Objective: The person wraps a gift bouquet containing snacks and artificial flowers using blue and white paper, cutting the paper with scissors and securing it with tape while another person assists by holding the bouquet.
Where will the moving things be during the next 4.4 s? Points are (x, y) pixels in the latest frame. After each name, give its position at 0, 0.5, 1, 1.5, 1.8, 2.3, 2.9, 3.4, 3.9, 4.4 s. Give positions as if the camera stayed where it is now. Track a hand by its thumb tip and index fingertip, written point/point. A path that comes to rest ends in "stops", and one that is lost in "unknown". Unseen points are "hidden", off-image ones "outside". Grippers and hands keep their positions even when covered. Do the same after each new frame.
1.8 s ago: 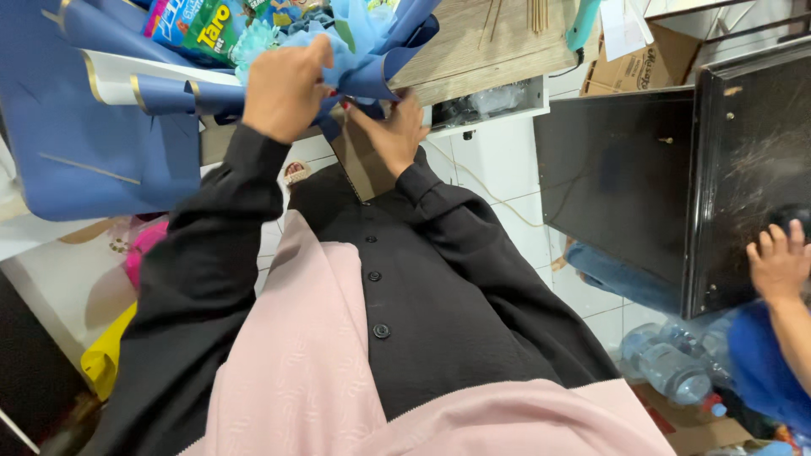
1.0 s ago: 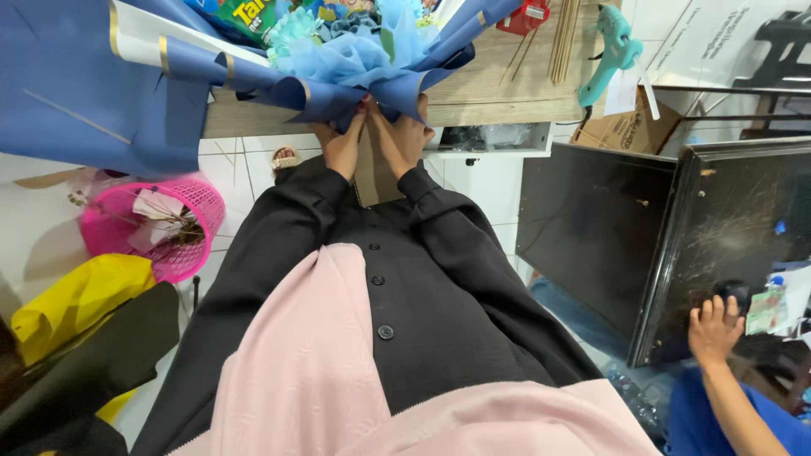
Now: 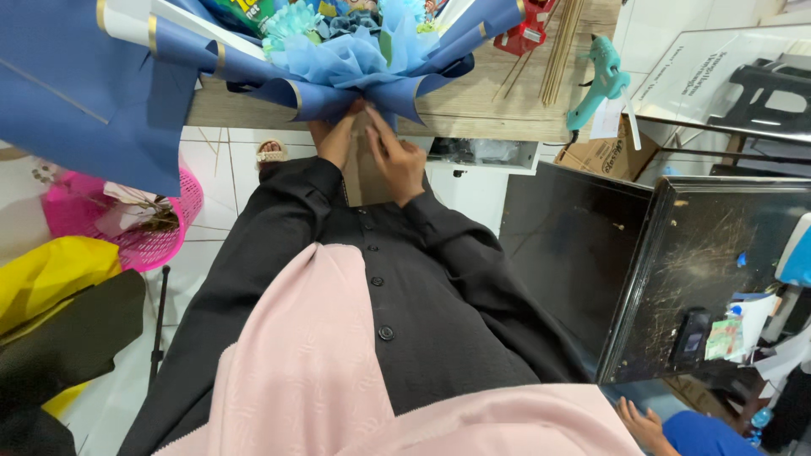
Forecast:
snack bouquet in blue and white wrap: (345, 44) (341, 45) (343, 47) (342, 44) (344, 42) (349, 39) (350, 31) (358, 10) (352, 12) (346, 18)
left hand: (371, 95)/(346, 87) (367, 91)/(347, 83) (363, 103)/(348, 92) (366, 98)/(334, 77) (362, 102)/(338, 83) (370, 102)/(329, 77) (366, 96)/(324, 87) (367, 96)/(334, 80) (366, 97)/(334, 74) (369, 92)/(318, 78)
right hand: (369, 133)/(368, 121) (358, 105)/(356, 90) (358, 99)/(354, 89) (358, 101)/(353, 92) (358, 108)/(346, 96) (369, 119)/(363, 94) (418, 125)/(423, 120) (421, 105)/(437, 84) (549, 30)/(560, 19) (534, 18)/(531, 26)

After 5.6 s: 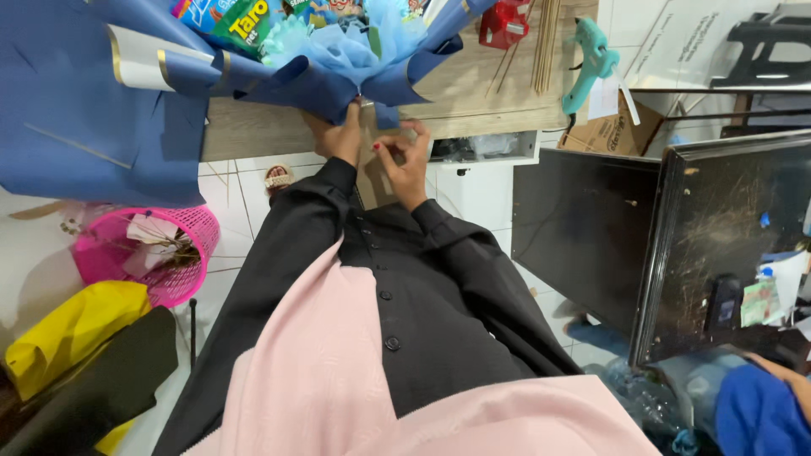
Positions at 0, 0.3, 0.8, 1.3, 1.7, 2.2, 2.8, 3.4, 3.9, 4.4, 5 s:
snack bouquet in blue and white wrap: (329, 38) (331, 40) (331, 47) (333, 47) (339, 52) (335, 51) (336, 49) (336, 48) (336, 49) (335, 46) (334, 35)
piece of clear tape: (390, 134) (372, 123) (364, 119) (357, 116) (362, 113) hidden hidden hidden hidden hidden hidden
left hand: (360, 96)/(293, 101) (362, 102)/(298, 90) (360, 108)/(310, 100) (353, 98)/(301, 90) (355, 101)/(302, 93) (353, 96)/(299, 88) (347, 99)/(302, 89) (347, 100)/(313, 87) (350, 99)/(304, 87) (369, 107)/(314, 87) (358, 103)/(314, 96)
right hand: (376, 145)/(408, 115) (365, 124)/(392, 114) (355, 118)/(366, 119) (364, 125)/(378, 124) (360, 121)/(394, 121) (363, 112)/(392, 115) (357, 107)/(398, 115) (358, 109)/(405, 115) (358, 106)/(402, 113) (382, 119)/(413, 107) (394, 113)/(408, 108)

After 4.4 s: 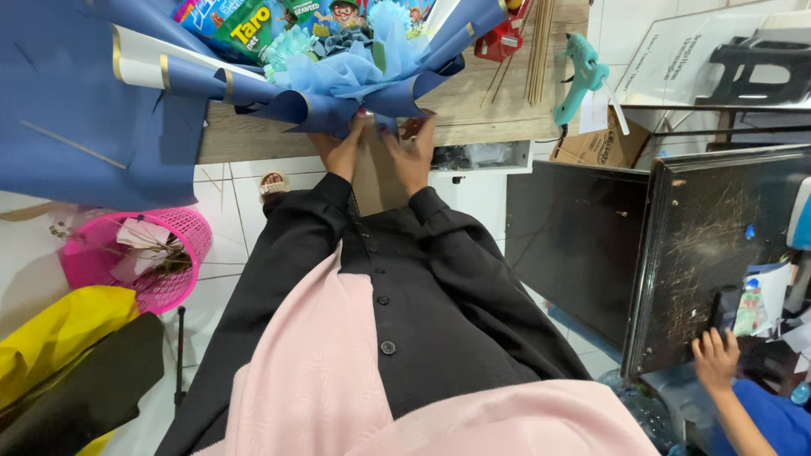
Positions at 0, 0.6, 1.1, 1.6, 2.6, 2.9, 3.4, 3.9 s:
snack bouquet in blue and white wrap: (340, 51) (338, 40) (335, 35) (337, 35) (341, 37) (341, 29) (335, 22) (329, 14)
left hand: (370, 111)/(317, 90) (359, 106)/(317, 99) (365, 110)/(336, 95) (376, 118)/(334, 101) (374, 115)/(339, 99) (378, 114)/(340, 119) (311, 156)/(240, 123) (305, 141)/(298, 127)
right hand: (383, 122)/(414, 111) (395, 116)/(409, 112) (398, 100)/(419, 100) (401, 99)/(418, 86) (406, 102)/(405, 106) (409, 112)/(442, 73) (475, 87)/(494, 51) (452, 85)/(448, 73)

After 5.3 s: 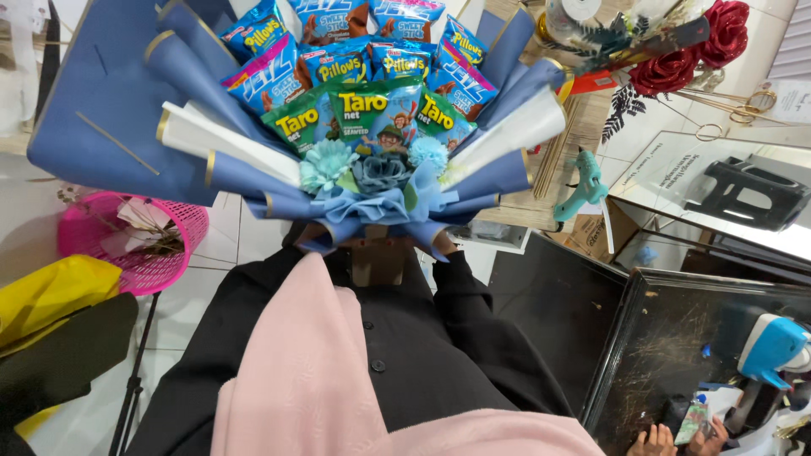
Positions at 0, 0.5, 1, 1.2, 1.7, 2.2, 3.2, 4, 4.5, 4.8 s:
snack bouquet in blue and white wrap: (373, 133) (378, 108) (382, 90) stops
blue wrapping sheet with gold edge: (120, 111) (120, 111) (120, 111) (120, 111) (147, 99) (165, 98) (192, 192) (89, 144) (35, 170) outside
left hand: (361, 221)/(350, 180) (368, 222)/(357, 170) (288, 200)/(259, 173) (217, 186)/(185, 160) (163, 149)/(169, 108) (150, 121)/(155, 81) (124, 78)/(118, 31) outside outside outside
right hand: (413, 247)/(416, 226) (387, 208)/(393, 176) (407, 227)/(413, 206) (414, 244)/(415, 240) (176, 164)/(222, 138) (184, 110)/(188, 138) (164, 226)/(173, 227) (60, 229)/(128, 161) (69, 227)/(81, 182) outside

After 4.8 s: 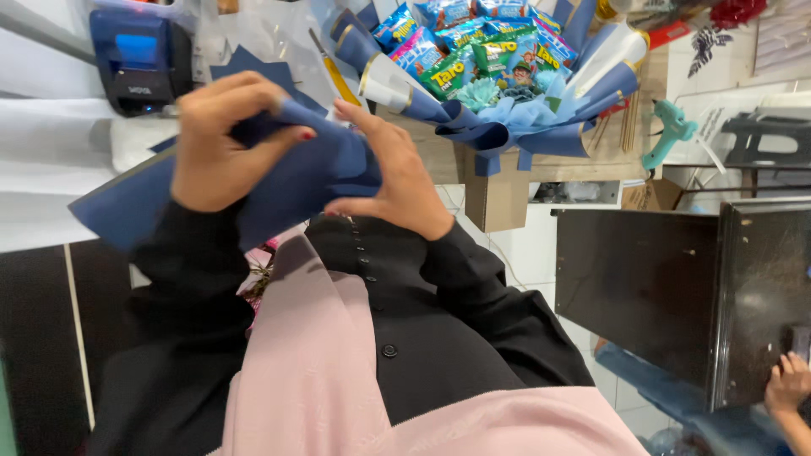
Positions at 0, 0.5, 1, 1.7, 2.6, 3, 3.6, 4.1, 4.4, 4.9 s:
blue wrapping sheet with gold edge: (279, 177) (259, 174) (256, 145) (275, 156) (253, 157) (258, 156) (276, 143) (258, 148) (250, 141) (245, 141)
left hand: (314, 133)/(287, 129) (248, 156)/(269, 166) (327, 239)/(330, 226) (318, 215)/(312, 158) (182, 180)/(164, 181) (222, 191)/(209, 167) (297, 211)/(282, 178) (237, 211)/(215, 181) (237, 209)/(196, 178) (234, 217)/(217, 185)
right hand: (328, 213)/(343, 118) (360, 157)/(370, 148) (354, 182)/(396, 127) (351, 176)/(379, 135) (333, 177)/(336, 120) (326, 180)/(322, 120) (306, 150)/(326, 103) (305, 155)/(332, 117) (302, 175)/(331, 120) (311, 169)/(297, 126)

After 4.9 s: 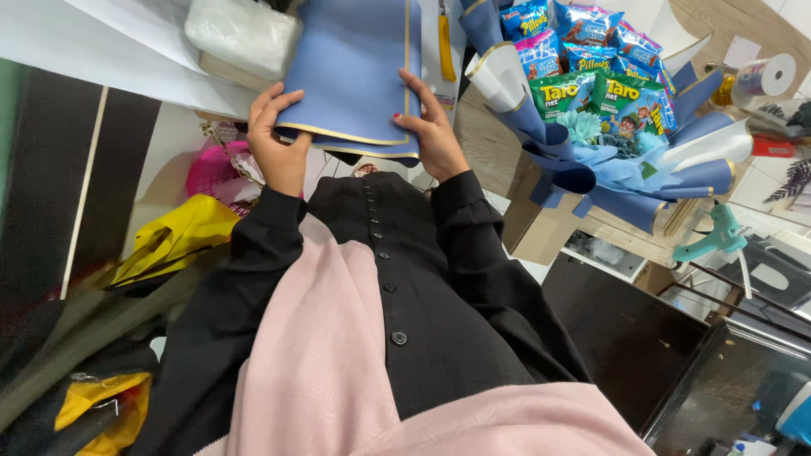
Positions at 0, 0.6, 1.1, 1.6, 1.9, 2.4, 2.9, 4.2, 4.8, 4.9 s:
blue wrapping sheet with gold edge: (355, 73) (353, 71) (356, 66) (353, 65) (351, 62) (352, 60) (310, 75) (335, 85) (314, 63) (314, 56)
left hand: (301, 141)/(301, 102) (293, 139)/(305, 104) (297, 120)/(302, 97) (288, 114)/(297, 97) (280, 121)/(295, 94) (279, 118)/(302, 93) (283, 118)/(277, 136) (337, 120)/(355, 74) (420, 128)/(429, 71) (419, 129)/(423, 66)
right hand: (397, 128)/(403, 77) (396, 133)/(419, 62) (409, 132)/(412, 69) (408, 128)/(408, 72) (406, 127)/(405, 69) (403, 124)/(408, 62) (406, 140)/(404, 87) (407, 130)/(408, 71) (413, 128)/(413, 69) (418, 112)/(419, 48)

